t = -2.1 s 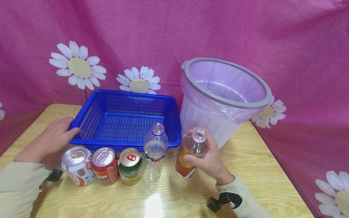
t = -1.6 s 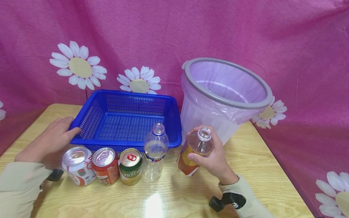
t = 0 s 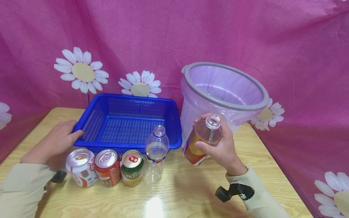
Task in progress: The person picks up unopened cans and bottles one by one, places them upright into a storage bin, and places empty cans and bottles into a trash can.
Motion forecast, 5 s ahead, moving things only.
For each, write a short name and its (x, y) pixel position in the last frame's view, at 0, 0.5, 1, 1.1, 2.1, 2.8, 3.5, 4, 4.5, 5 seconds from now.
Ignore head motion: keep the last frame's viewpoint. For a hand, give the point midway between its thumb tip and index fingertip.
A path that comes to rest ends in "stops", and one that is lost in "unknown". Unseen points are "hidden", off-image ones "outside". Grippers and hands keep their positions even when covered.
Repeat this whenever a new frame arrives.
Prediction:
plastic bottle with red and yellow label: (201, 141) (200, 144) (199, 144) (200, 144) (205, 135) (214, 122) (222, 111) (229, 103) (238, 95) (245, 85)
right hand: (199, 130) (197, 132) (197, 133) (197, 133) (201, 124) (210, 112) (218, 100) (223, 91) (232, 85) (238, 73)

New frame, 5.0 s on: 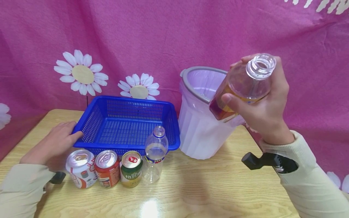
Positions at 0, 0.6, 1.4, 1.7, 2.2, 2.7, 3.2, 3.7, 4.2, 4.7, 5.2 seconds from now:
plastic bottle with red and yellow label: (239, 90) (243, 81) (245, 72) (241, 71) (235, 74) (227, 78) (222, 83) (219, 86) (217, 89) (216, 92) (215, 92)
right hand: (233, 79) (238, 68) (239, 59) (236, 59) (225, 66) (218, 75) (214, 83) (214, 87) (212, 91) (210, 94) (210, 94)

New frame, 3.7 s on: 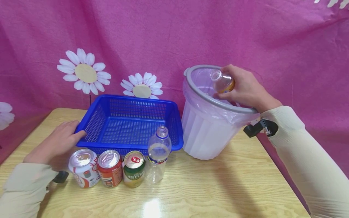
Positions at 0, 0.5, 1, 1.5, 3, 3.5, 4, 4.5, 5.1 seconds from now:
plastic bottle with red and yellow label: (224, 85) (222, 88) (220, 91) (220, 91) hidden hidden hidden hidden hidden
right hand: (218, 86) (217, 91) (215, 93) (214, 94) (216, 88) (218, 86) (218, 84) (218, 84) (214, 84)

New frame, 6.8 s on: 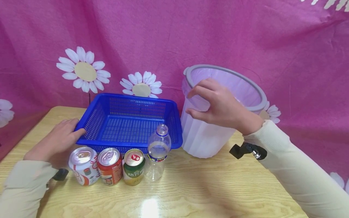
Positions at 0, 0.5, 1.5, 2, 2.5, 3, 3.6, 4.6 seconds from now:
right hand: (190, 105) (183, 114) (175, 127) (171, 130) (167, 132) (162, 134) (157, 136) (153, 140)

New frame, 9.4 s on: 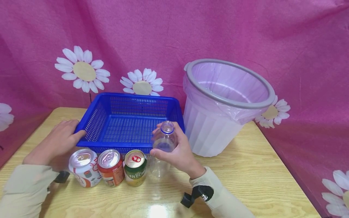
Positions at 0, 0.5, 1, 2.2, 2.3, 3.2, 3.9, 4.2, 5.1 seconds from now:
clear plastic bottle with blue neck ring: (162, 151) (168, 147) (172, 144) (178, 141) (179, 141) (183, 138) (186, 133) (185, 133) (184, 130)
right hand: (158, 138) (162, 133) (166, 131) (176, 127) (177, 127) (182, 124) (184, 119) (183, 118) (180, 116)

